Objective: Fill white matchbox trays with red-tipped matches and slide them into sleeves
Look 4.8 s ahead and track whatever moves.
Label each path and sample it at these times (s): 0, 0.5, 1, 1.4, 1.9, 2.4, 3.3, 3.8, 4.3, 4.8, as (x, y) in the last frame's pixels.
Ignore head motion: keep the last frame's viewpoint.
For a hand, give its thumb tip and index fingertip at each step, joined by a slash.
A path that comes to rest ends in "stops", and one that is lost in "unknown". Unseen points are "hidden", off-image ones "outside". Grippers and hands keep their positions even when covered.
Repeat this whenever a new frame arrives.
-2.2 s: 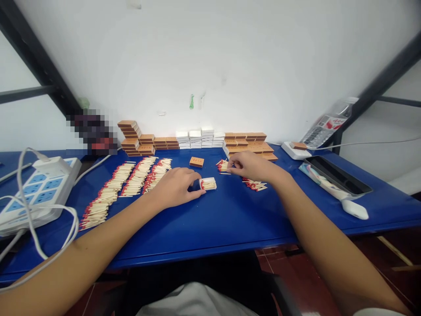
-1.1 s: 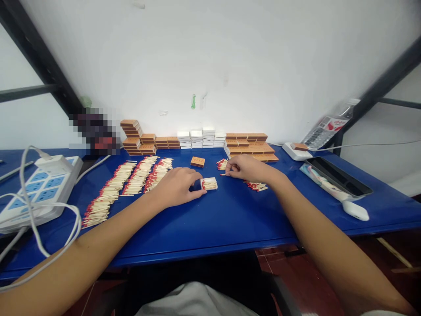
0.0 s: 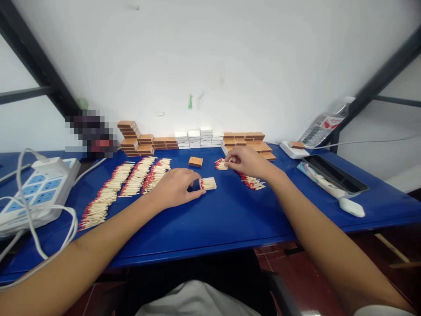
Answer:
red-tipped match: hidden (220, 170) (220, 170) (205, 178) hidden hidden hidden hidden hidden hidden
red-tipped match: hidden hidden hidden hidden hidden hidden (221, 174) (214, 175) (220, 177) (212, 176)
right hand: (226, 163)/(227, 165) (224, 169)/(223, 171) (222, 170)/(225, 172) (207, 179)/(210, 182) (226, 165)/(225, 168) (227, 170)/(227, 171) (224, 174)/(227, 176) (218, 175)/(223, 176) (225, 178)/(228, 179) (216, 177)/(220, 178)

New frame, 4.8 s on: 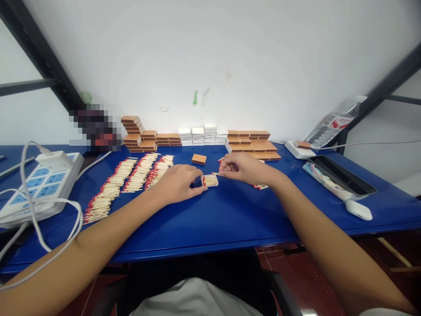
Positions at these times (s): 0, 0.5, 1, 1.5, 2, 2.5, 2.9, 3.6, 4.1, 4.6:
red-tipped match: hidden hidden (223, 171) (223, 170) (208, 179) hidden hidden hidden hidden hidden
red-tipped match: hidden hidden hidden hidden hidden (223, 169) (223, 170) (208, 178) hidden hidden
right hand: (220, 174)/(224, 176) (222, 168)/(225, 170) (225, 173)/(230, 175) (226, 170)/(228, 172) (211, 184)/(214, 184) (229, 169)/(230, 171) (227, 169)/(231, 172) (211, 179)/(215, 182) (229, 167)/(232, 169) (228, 169)/(230, 171)

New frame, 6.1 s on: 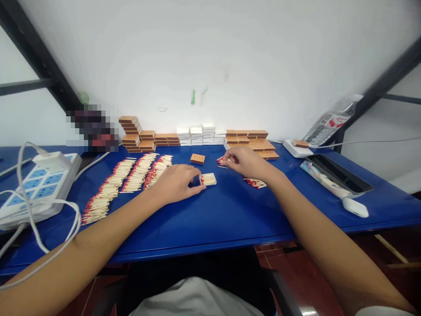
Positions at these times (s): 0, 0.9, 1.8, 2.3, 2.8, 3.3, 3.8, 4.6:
red-tipped match: hidden (224, 167) (208, 176) hidden hidden hidden hidden hidden
right hand: (223, 162)/(225, 165) (229, 167)/(230, 169) (212, 174)/(214, 177) (227, 164)/(227, 165) (227, 166)/(226, 168) (227, 167)/(226, 169) (228, 168)/(229, 171) (220, 163)/(221, 166)

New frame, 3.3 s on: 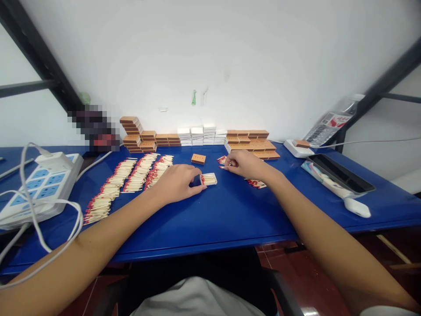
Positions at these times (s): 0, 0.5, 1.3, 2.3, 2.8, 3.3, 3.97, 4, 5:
red-tipped match: hidden hidden hidden hidden hidden (223, 166) (207, 176) (207, 176) hidden
right hand: (228, 167)/(227, 169) (229, 168)/(230, 171) (221, 163)/(222, 166) (226, 165)/(226, 166) (225, 165)/(225, 164) (226, 165)/(227, 168) (209, 176)/(212, 178) (208, 176)/(211, 178) (228, 166)/(232, 169)

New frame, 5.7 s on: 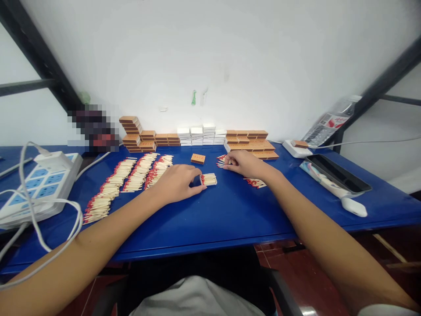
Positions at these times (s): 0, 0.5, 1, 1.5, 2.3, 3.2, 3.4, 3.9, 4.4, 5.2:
white matchbox tray: (209, 179) (208, 179) (208, 180) (209, 180) (210, 181) (210, 182) (211, 182) (210, 181) (197, 164) (199, 163)
brown matchbox sleeve: (198, 159) (198, 159) (198, 159) (198, 159) (198, 159) (198, 159) (198, 159) (198, 159) (215, 161) (212, 160)
red-tipped match: (222, 167) (210, 174) (208, 177) hidden hidden hidden hidden hidden hidden hidden
left hand: (204, 187)/(200, 181) (204, 187)/(201, 179) (205, 186)/(201, 179) (205, 187)/(200, 180) (205, 187)/(202, 177) (206, 186)/(204, 185) (206, 185)/(204, 185) (211, 189)/(207, 176) (198, 170)/(191, 168) (198, 170)/(195, 167)
right hand: (225, 166)/(228, 168) (214, 175)/(219, 177) (212, 178)/(216, 179) (214, 175)/(218, 176) (211, 177)/(215, 178) (211, 181)/(215, 180) (211, 181)/(215, 179) (203, 164)/(204, 156) (220, 167)/(220, 161) (218, 167)/(214, 158)

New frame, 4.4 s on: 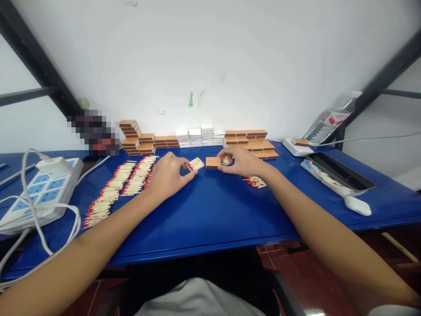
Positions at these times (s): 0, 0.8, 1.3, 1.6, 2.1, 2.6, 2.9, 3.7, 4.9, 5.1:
brown matchbox sleeve: (213, 162) (210, 161) (209, 161) (206, 163) (203, 174) (256, 126) (261, 137) (257, 138) (253, 136) (253, 136)
left hand: (197, 172)/(190, 170) (197, 172)/(194, 169) (199, 173)/(196, 166) (202, 172)/(197, 163) (209, 188)/(201, 176) (206, 178)/(200, 173) (204, 179)/(200, 178) (204, 180)/(200, 180) (236, 143)/(230, 148) (239, 144)/(233, 149)
right hand: (219, 168)/(219, 162) (217, 168)/(212, 159) (217, 166)/(210, 159) (215, 171)/(208, 160) (209, 173)/(197, 165) (257, 128)/(259, 122) (261, 139)/(262, 135) (249, 141)/(255, 137) stops

